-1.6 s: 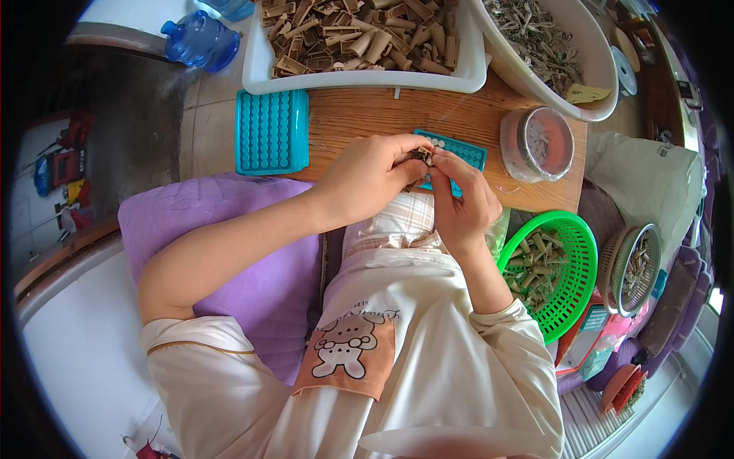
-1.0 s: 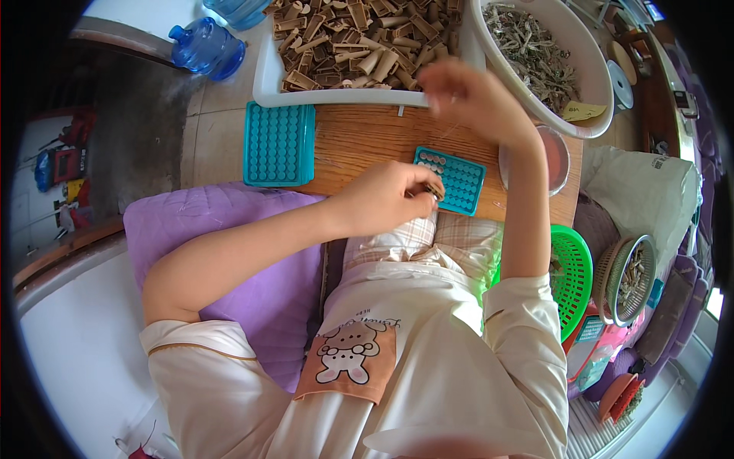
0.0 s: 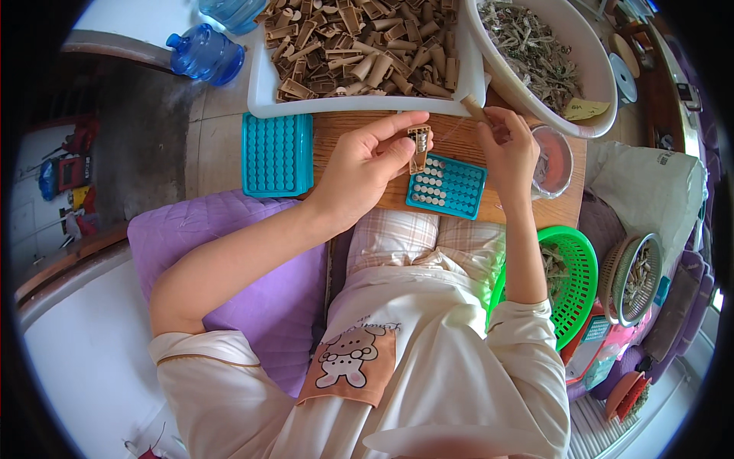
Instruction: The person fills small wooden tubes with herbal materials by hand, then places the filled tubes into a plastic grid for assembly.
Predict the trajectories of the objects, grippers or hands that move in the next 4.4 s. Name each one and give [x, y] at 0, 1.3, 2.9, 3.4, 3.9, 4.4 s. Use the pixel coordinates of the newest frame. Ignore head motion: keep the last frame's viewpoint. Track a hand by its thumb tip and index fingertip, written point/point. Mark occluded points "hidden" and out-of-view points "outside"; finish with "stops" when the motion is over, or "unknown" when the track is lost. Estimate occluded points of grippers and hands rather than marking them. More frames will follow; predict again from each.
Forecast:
brown half-tube shell: [419, 148] [420, 184] [414, 170] [414, 177] stops
brown half-tube shell: [475, 110] [430, 184] [419, 171] [420, 179] stops
left hand: [410, 140]/[424, 120] [441, 206]/[435, 169] [415, 146]/[430, 160] [417, 153]/[432, 168] [427, 158]/[437, 171] [424, 156]/[435, 166]
right hand: [485, 124]/[491, 109] [383, 196]/[385, 193] [554, 165]/[552, 153] [457, 164]/[463, 153] [447, 170]/[453, 167] [445, 163]/[452, 157]

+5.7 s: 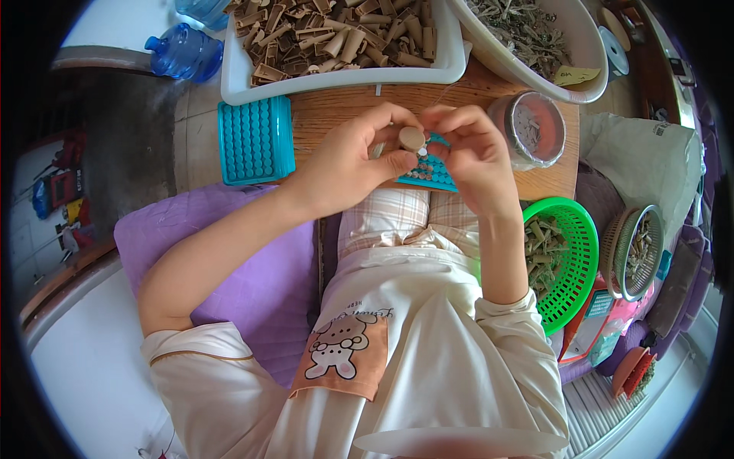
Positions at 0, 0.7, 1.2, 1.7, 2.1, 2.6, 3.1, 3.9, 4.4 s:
brown half-tube shell: [408, 139] [437, 219] [444, 211] hidden hidden hidden hidden hidden hidden
brown half-tube shell: [415, 140] [439, 227] [449, 214] hidden hidden hidden hidden hidden hidden
brown half-tube shell: hidden hidden hidden hidden hidden [299, 1] [374, 156] [385, 138] [392, 122]
small circuit board with wire bundle: hidden hidden hidden hidden hidden hidden hidden [553, 49] [415, 136]
left hand: [415, 157]/[420, 133] [450, 282]/[444, 179] [456, 253]/[449, 198] [356, 130]/[354, 104] [320, 29]/[312, 26] [312, 5]/outside [380, 137]/[388, 125] [389, 121]/[405, 110] [398, 145]/[405, 102]
right hand: [439, 145]/[440, 138] [434, 240]/[410, 212] [451, 227]/[424, 208] [551, 268]/[552, 266] [569, 152]/[570, 145] [540, 20]/[542, 19] [548, 12]/[548, 8] [560, 50]/[541, 28] [437, 174]/[423, 144]

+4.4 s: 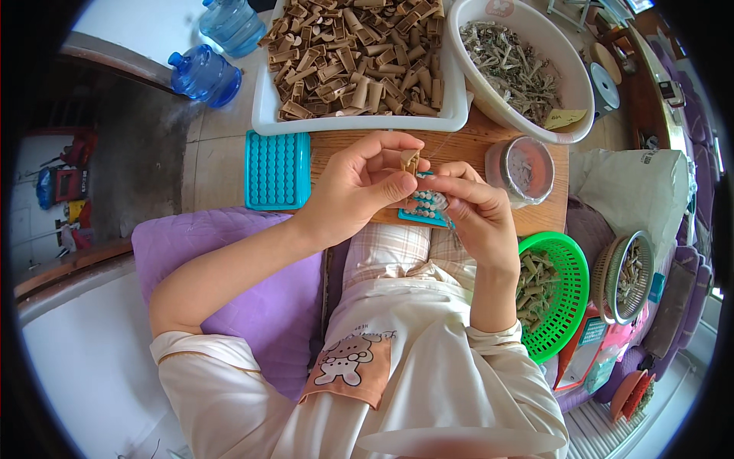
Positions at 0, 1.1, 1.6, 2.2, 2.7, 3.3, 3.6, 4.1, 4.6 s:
brown half-tube shell: [409, 164] [411, 177] [408, 164] [395, 168] [394, 173] [390, 163] [390, 164] [408, 170] [416, 171]
small circuit board with wire bundle: [427, 176] [423, 188] [408, 169] [396, 169] [395, 172] [388, 159] [389, 159] [408, 173] [414, 174]
left hand: [414, 182]/[419, 148] [417, 202]/[418, 163] [413, 184]/[418, 149] [391, 158]/[409, 151] [395, 166]/[409, 157] [382, 151]/[395, 143] [382, 149]/[398, 144] [403, 174]/[413, 161] [411, 181]/[417, 163]
right hand: [443, 207]/[433, 182] [425, 199]/[434, 195] [413, 195]/[418, 185] [408, 190]/[407, 172] [402, 192]/[401, 170] [404, 187]/[421, 164] [390, 191]/[394, 172] [398, 196]/[414, 157] [433, 184]/[434, 157]

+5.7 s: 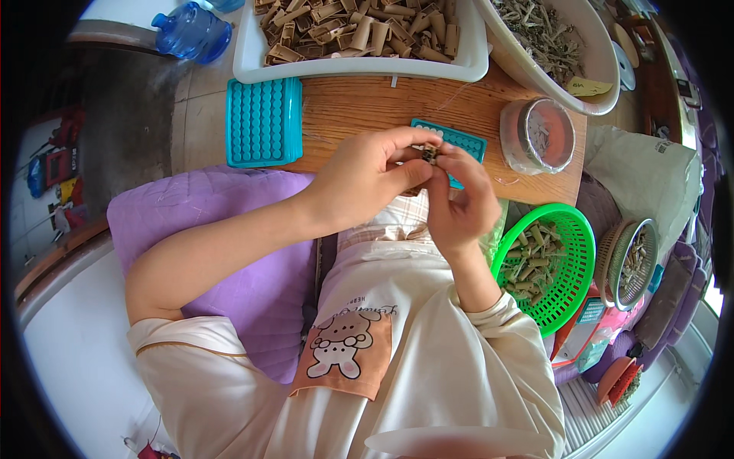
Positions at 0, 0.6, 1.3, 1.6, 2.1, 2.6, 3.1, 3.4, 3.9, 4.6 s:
brown half-tube shell: [428, 154] [423, 157] [418, 169] [407, 163] [411, 166] [419, 161] [417, 175] [416, 161] [398, 131] [406, 123]
small circuit board with wire bundle: [428, 156] [422, 159] [420, 165] [411, 156] [415, 157] [418, 161] [417, 175] [419, 151] [401, 120] [408, 114]
left hand: [425, 165]/[438, 147] [415, 167]/[434, 148] [423, 176]/[432, 158] [412, 157]/[424, 153] [416, 158]/[429, 152] [412, 172]/[425, 151] [411, 188]/[426, 171] [419, 158]/[435, 152] [404, 124]/[414, 110] [400, 116]/[412, 99]
right hand: [440, 166]/[455, 163] [443, 177]/[447, 162] [433, 173]/[444, 172] [464, 137]/[470, 124] [456, 135]/[459, 124] [430, 170]/[447, 165] [424, 188]/[414, 140] [434, 153]/[404, 94] [392, 3]/outside [437, 124]/[457, 104]

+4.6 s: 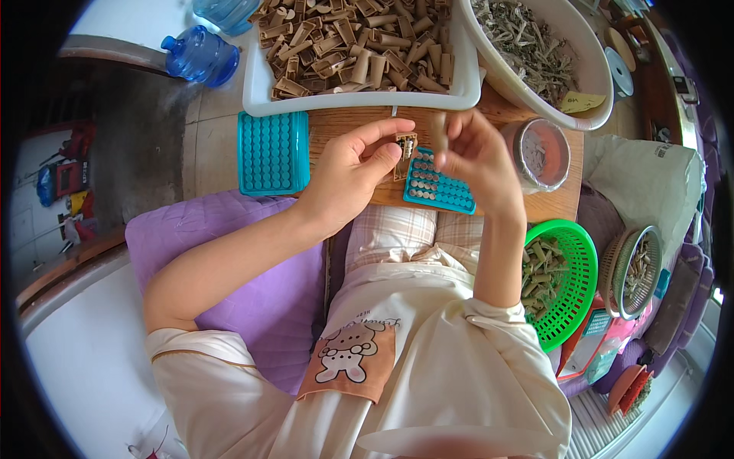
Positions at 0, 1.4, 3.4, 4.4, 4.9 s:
brown half-tube shell: [404, 155] [412, 180] [412, 181] [413, 205] [425, 244]
brown half-tube shell: [440, 133] [416, 188] [418, 183] [418, 208] [429, 248]
left hand: [398, 149]/[409, 131] [433, 204]/[426, 152] [408, 157]/[428, 171] [416, 183]/[427, 198] [437, 231]/[441, 235]
right hand: [432, 155]/[451, 134] [381, 191]/[391, 177] [479, 169]/[475, 159] [440, 200]/[442, 190] [444, 250]/[440, 223]

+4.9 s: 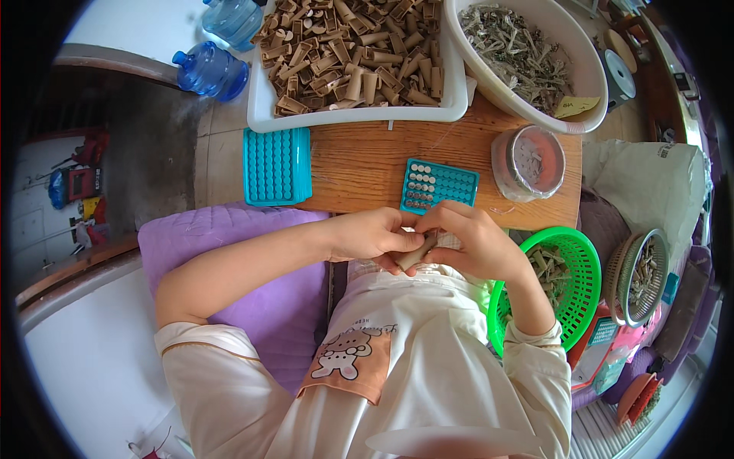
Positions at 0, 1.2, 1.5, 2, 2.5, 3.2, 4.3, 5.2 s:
brown half-tube shell: hidden hidden [320, 69] [317, 63] [357, 81] [388, 116] [434, 146] [414, 134]
small circuit board with wire bundle: hidden hidden hidden hidden hidden [565, 39] [459, 156] [413, 129]
left hand: [425, 238]/[432, 243] [321, 80]/[325, 71] [320, 74]/[330, 63] [320, 70]/[330, 62] [364, 82]/[375, 78] [399, 123]/[403, 101] [443, 181]/[447, 132] [410, 124]/[423, 109]
right hand: [433, 257]/[426, 231] outside outside outside [591, 38]/[581, 22] [573, 23]/[571, 24] [458, 171]/[469, 164] [424, 164]/[431, 144]

